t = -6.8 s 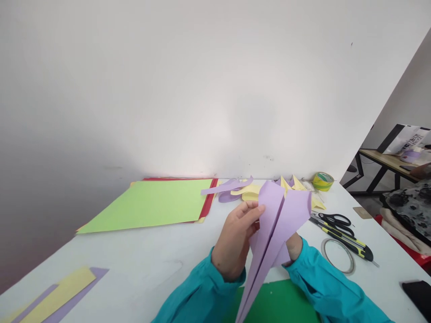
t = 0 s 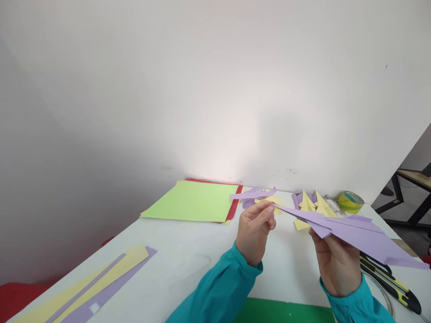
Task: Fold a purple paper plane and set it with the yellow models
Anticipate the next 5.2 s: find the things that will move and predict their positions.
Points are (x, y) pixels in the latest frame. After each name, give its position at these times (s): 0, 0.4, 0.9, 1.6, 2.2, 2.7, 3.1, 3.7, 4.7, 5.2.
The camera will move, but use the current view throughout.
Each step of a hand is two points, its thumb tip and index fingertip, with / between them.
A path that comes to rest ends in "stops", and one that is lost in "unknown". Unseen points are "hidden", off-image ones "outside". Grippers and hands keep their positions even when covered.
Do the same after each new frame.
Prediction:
purple paper plane: (350, 233) (350, 233) (349, 232) (336, 223) (319, 223) stops
left hand: (274, 206)/(275, 204) (274, 205)/(275, 204) (273, 204)/(275, 205) (276, 207)/(277, 202) (280, 211)/(283, 210) (278, 210)/(281, 210) (278, 210)/(281, 212) (272, 207)/(277, 225) (278, 210)/(281, 209) (276, 210)/(281, 210)
right hand: (323, 225)/(338, 208) (324, 224)/(336, 209) (323, 224)/(335, 208) (322, 219)/(324, 217) (311, 222)/(314, 220) stops

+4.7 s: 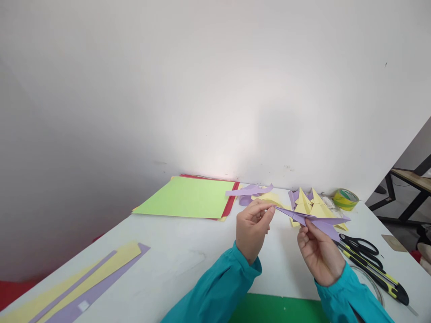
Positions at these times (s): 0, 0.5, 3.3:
purple paper plane: (317, 223) (316, 223) (298, 278)
left hand: (275, 207)/(278, 206) (273, 207)/(278, 207) (269, 203)/(270, 215)
right hand: (305, 221)/(308, 217) (305, 221)/(308, 217) (290, 272)/(275, 257)

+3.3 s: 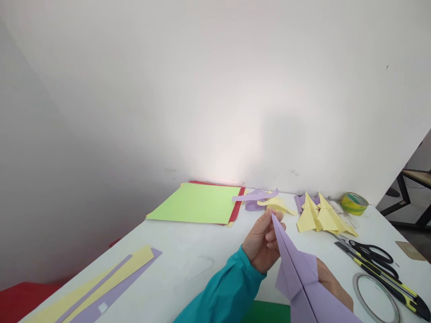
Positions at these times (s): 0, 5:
purple paper plane: (304, 285) (295, 214)
left hand: (274, 209)/(276, 221) (265, 204)/(262, 203)
right hand: (297, 280)/(281, 264) (294, 228)/(297, 232)

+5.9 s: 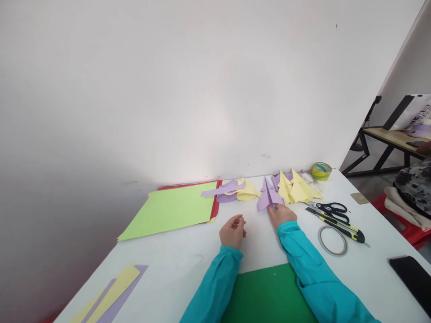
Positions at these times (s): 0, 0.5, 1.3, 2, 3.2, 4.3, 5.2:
left hand: (244, 217)/(243, 216) (247, 221)/(247, 218) (246, 221)/(247, 219) (247, 221)/(247, 219) (246, 221)/(246, 216) (274, 265)/(275, 254) (264, 266)/(265, 262)
right hand: (270, 207)/(276, 210) (270, 207)/(275, 210) (270, 207)/(275, 207) (269, 208)/(274, 207) (244, 243)/(251, 249) (274, 257)/(283, 262) (274, 260)/(283, 264)

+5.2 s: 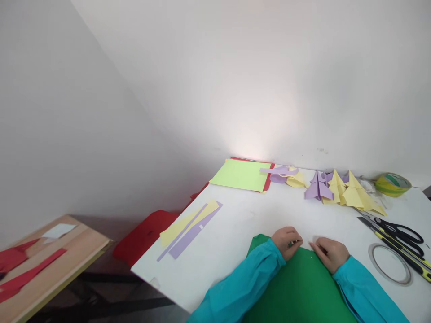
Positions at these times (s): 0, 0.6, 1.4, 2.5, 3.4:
left hand: (303, 245)/(303, 243) (216, 211)/(211, 205) (237, 202)/(236, 196) (255, 187)/(255, 182) (260, 188)/(260, 184)

